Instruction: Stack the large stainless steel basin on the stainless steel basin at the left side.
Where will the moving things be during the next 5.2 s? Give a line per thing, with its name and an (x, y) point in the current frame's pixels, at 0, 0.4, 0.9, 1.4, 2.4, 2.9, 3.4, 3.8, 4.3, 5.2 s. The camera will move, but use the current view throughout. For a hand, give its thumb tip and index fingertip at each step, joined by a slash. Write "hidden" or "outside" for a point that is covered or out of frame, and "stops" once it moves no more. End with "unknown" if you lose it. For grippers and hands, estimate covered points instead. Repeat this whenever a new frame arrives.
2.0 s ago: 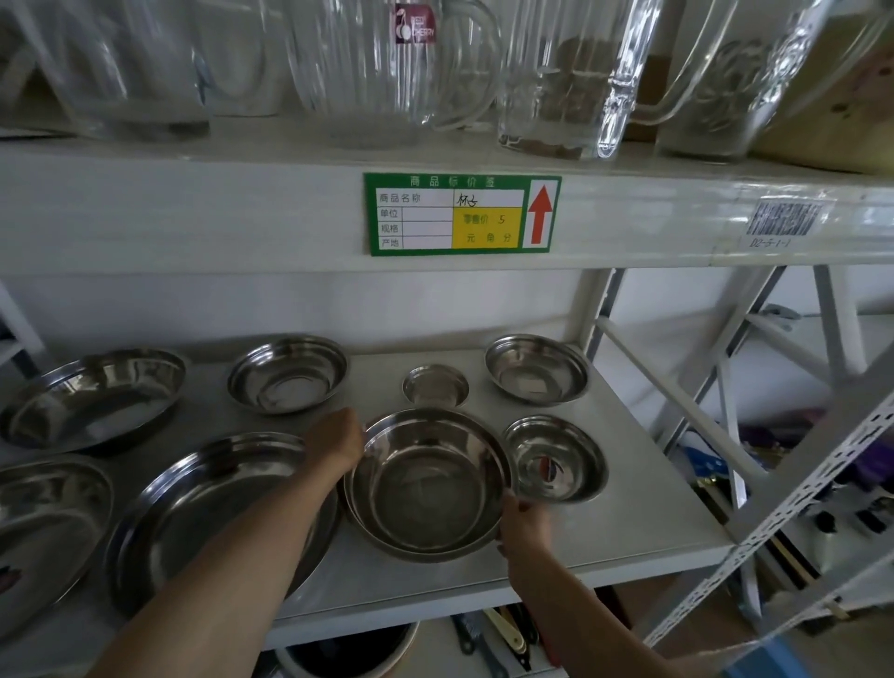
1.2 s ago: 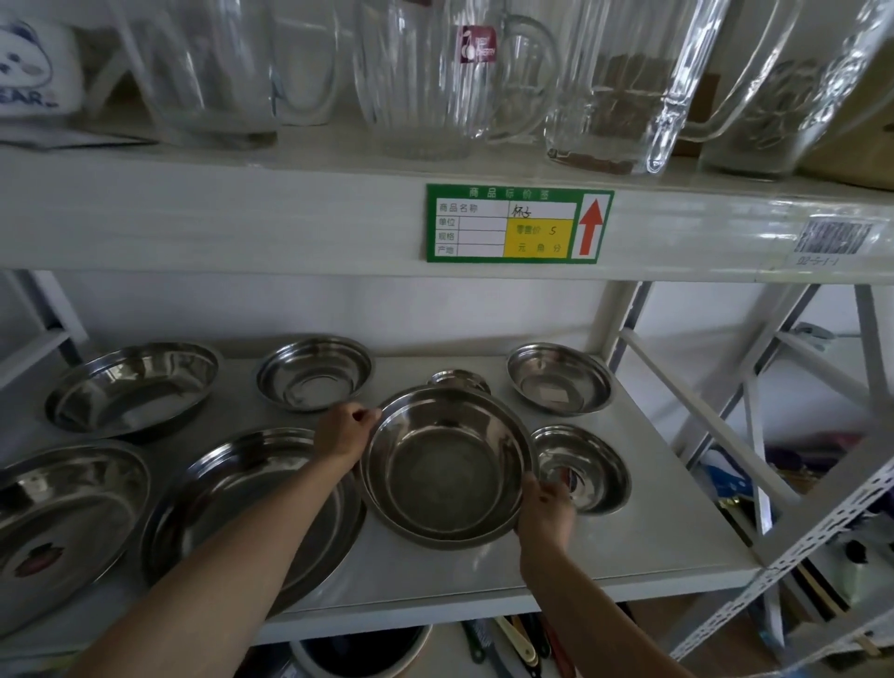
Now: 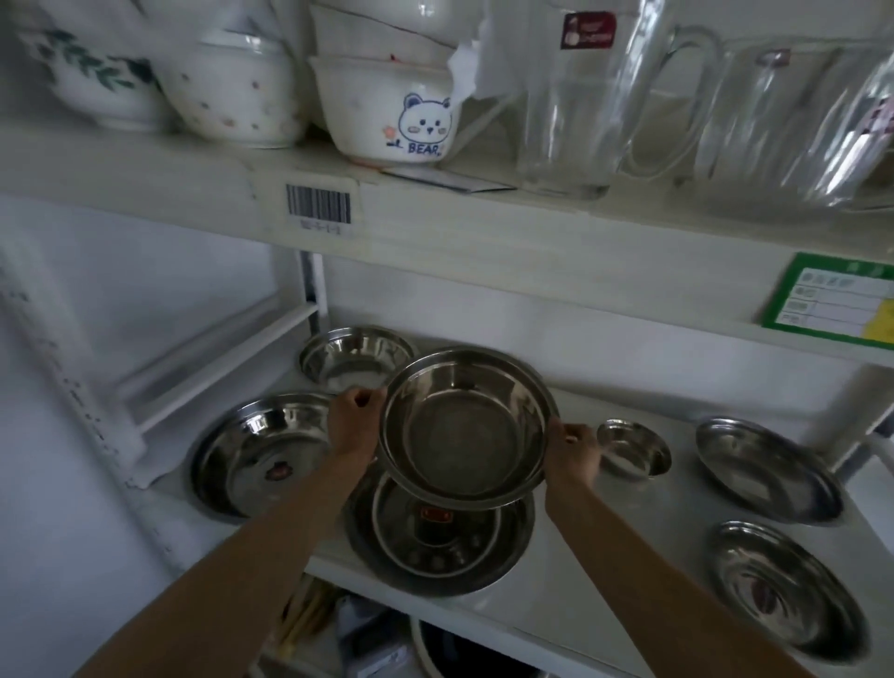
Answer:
large steel basin: (467, 428) (371, 418) (285, 423) (273, 442) (283, 454) (283, 459) (287, 465) stops
left hand: (385, 386)/(387, 402) (278, 402)/(286, 416) (178, 421)/(189, 437) (166, 446)/(176, 454) (184, 458)/(184, 463) (190, 462)/(170, 470) (260, 371)/(261, 387) (294, 351)/(292, 370) (300, 353)/(294, 374) (302, 357)/(302, 361)
right hand: (554, 418)/(551, 429) (461, 394)/(455, 398) (369, 385)/(367, 394) (354, 399)/(346, 402) (357, 416)/(359, 422) (355, 417)/(360, 425) (378, 381)/(379, 397) (393, 374)/(395, 387) (406, 367)/(418, 384) (414, 366)/(408, 376)

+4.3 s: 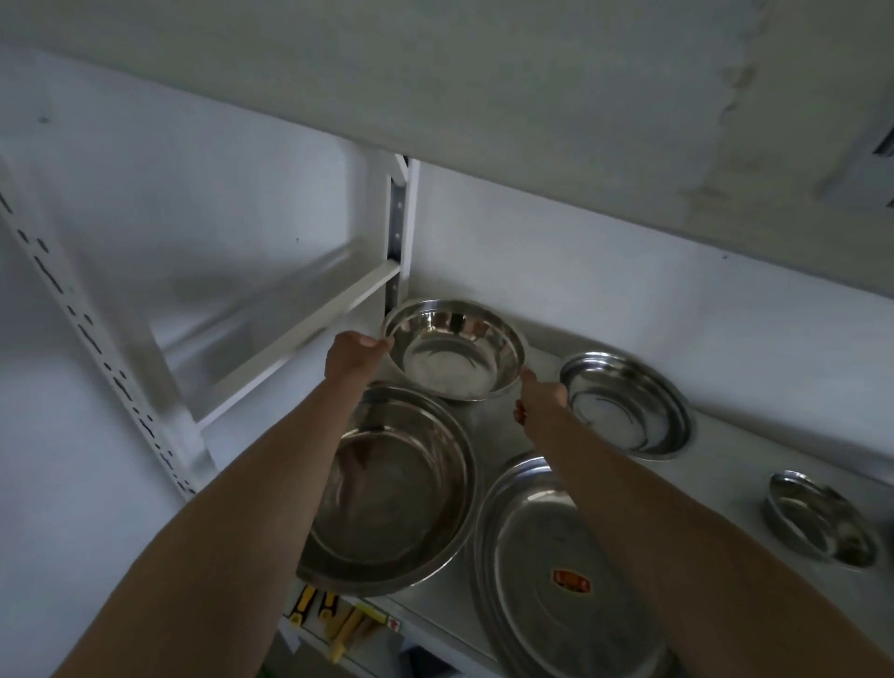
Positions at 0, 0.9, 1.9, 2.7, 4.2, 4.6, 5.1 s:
shiny deep steel basin: (455, 350) (451, 346) (436, 317) (383, 429) (383, 520) stops
left hand: (393, 335)/(381, 359) (388, 335)/(390, 342) (358, 301)/(365, 302) (263, 404)/(274, 399) (260, 504)/(253, 498) (261, 501)/(258, 500) (275, 509)/(274, 507)
right hand: (519, 365)/(528, 387) (523, 362)/(513, 373) (519, 328)/(515, 328) (479, 390)/(479, 396) (472, 463)/(485, 459) (472, 458)/(480, 452) (465, 419)/(474, 448)

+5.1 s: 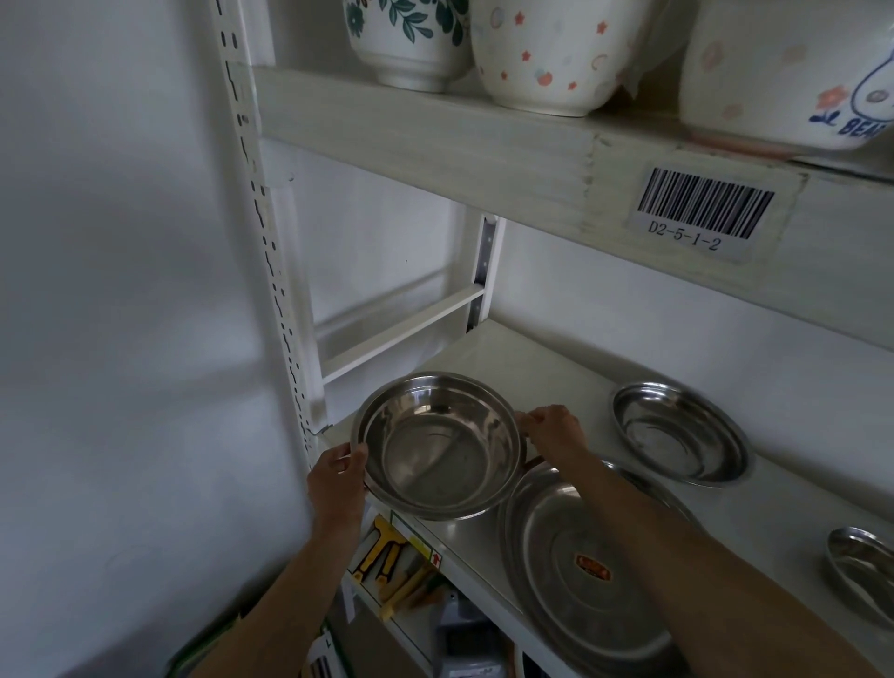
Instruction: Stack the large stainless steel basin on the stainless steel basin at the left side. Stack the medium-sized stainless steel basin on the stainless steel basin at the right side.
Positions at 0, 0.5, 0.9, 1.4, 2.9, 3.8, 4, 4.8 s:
shiny deep steel basin: (439, 445) (439, 446) (441, 443) (444, 418) (692, 497) outside outside outside
left hand: (365, 445)/(364, 446) (368, 449)/(378, 468) (372, 444)/(381, 456) (371, 415)/(382, 428) (597, 439)/(617, 455) (796, 587)/(821, 617) (819, 620)/(849, 657) (770, 656)/outside
right hand: (517, 412)/(522, 438) (494, 413)/(518, 437) (499, 408)/(519, 434) (509, 386)/(520, 421) (790, 486)/(784, 539) outside outside outside

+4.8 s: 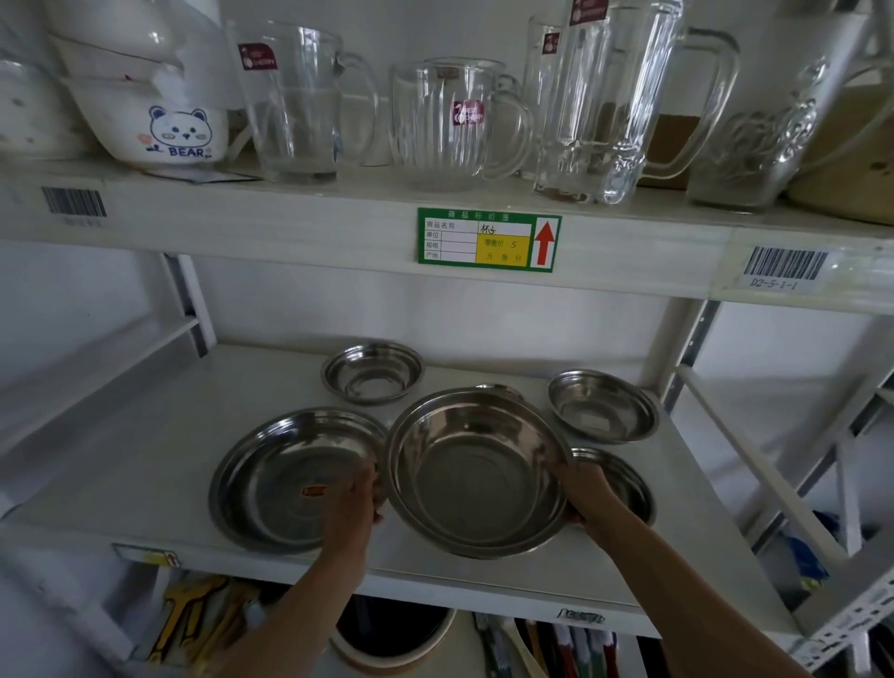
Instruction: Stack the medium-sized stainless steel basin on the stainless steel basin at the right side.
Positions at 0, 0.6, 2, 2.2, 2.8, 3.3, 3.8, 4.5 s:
shiny deep steel basin: (478, 471) (470, 461) (458, 464) (441, 464) (368, 465) (314, 469) stops
wide shallow steel basin with orange sticker: (300, 478) (300, 478) (271, 469) (253, 466) (162, 460) (134, 448) (138, 452) (143, 457)
left hand: (374, 466)/(385, 486) (355, 536)/(375, 557) (294, 519)/(300, 514) (275, 517)/(285, 513) (175, 508)/(189, 506) (119, 498)/(135, 505) (109, 498)/(128, 509) (110, 502)/(129, 509)
right hand: (542, 461)/(541, 480) (531, 451)/(536, 475) (519, 456)/(521, 484) (499, 454)/(503, 481) (422, 446)/(423, 469) (363, 446)/(365, 472) (352, 445)/(357, 472) (359, 452)/(360, 477)

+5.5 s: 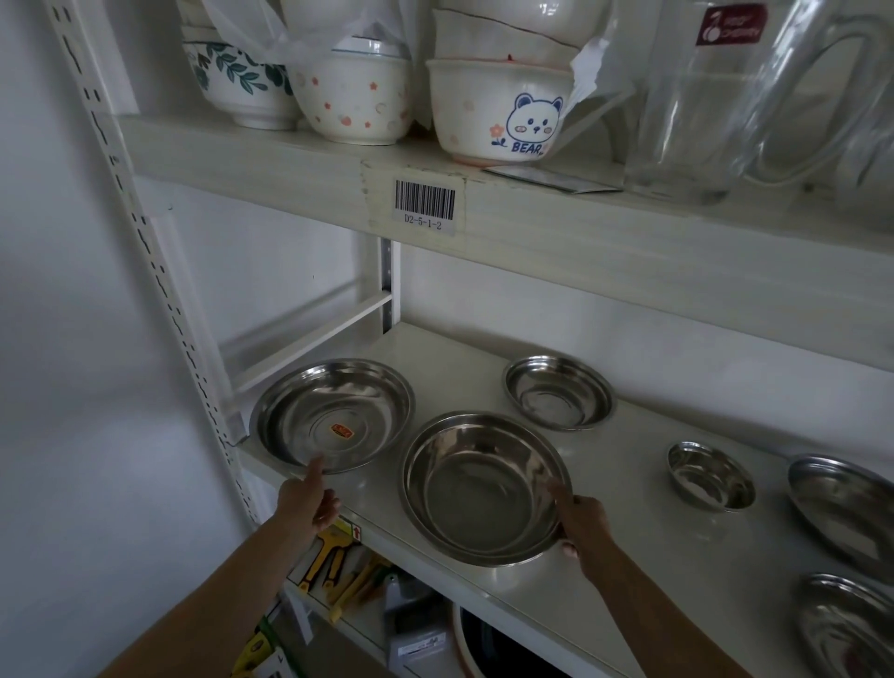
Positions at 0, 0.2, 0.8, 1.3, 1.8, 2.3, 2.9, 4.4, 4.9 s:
medium steel basin with white label: (847, 509) (847, 509) (847, 509) (847, 509) (847, 509) (847, 509) (835, 516) (855, 478) (758, 430)
left hand: (327, 456)/(334, 487) (338, 453)/(341, 488) (439, 418)/(453, 441) (580, 437)/(595, 460) (773, 483)/(789, 515) (844, 495)/(814, 529) (814, 505)/(812, 530) (812, 477)/(810, 483) (719, 423)/(708, 436)
right hand: (549, 482)/(548, 517) (566, 471)/(564, 507) (620, 449)/(609, 474) (704, 469)/(696, 489) (865, 531)/(850, 548) outside outside outside (867, 460)/(831, 478)

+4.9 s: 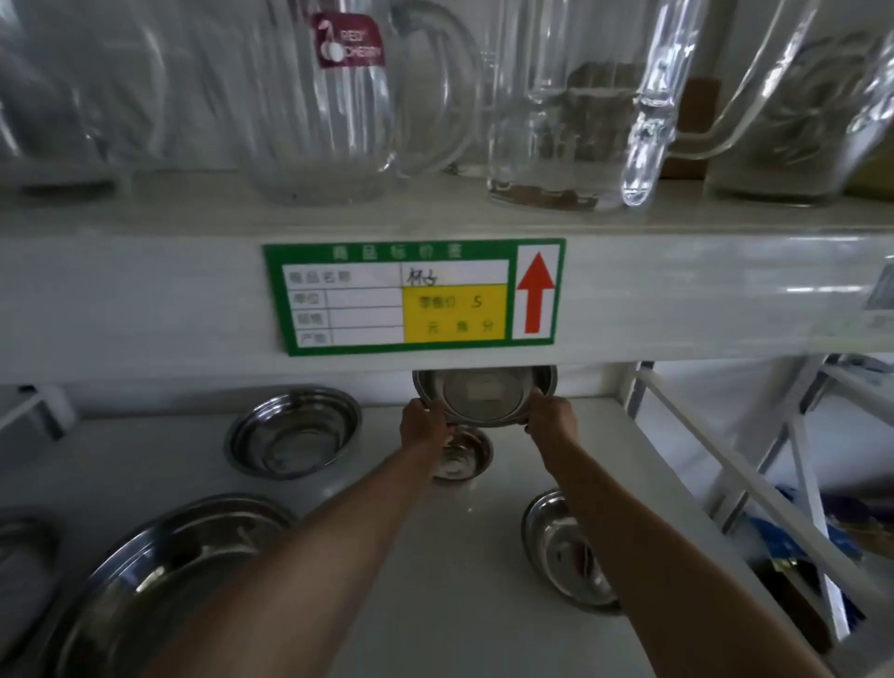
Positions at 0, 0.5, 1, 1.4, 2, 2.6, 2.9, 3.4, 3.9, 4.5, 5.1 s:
medium steel basin with white label: (485, 389) (391, 387) (324, 398) (297, 412) (289, 425) (294, 431) (294, 432) (297, 435) (295, 432) (301, 413) (329, 399)
medium steel basin: (293, 432) (293, 432) (293, 432) (293, 432) (293, 432) (293, 432) hidden hidden hidden (301, 422) (328, 409)
left hand: (440, 401)/(441, 415) (345, 406)/(352, 416) (274, 416)/(277, 426) (247, 432)/(246, 440) (241, 445)/(236, 457) (250, 448)/(233, 450) (244, 453)/(222, 451) (247, 455)/(246, 460) (248, 450)/(248, 456) (252, 433)/(252, 439) (276, 424)/(275, 428)
right hand: (534, 391)/(519, 416) (438, 388)/(432, 413) (365, 397)/(360, 429) (341, 411)/(353, 428) (332, 433)/(350, 443) (331, 437)/(359, 438) (331, 441)/(362, 438) (334, 434)/(341, 457) (339, 433)/(335, 453) (346, 418)/(335, 441) (388, 412)/(370, 432)

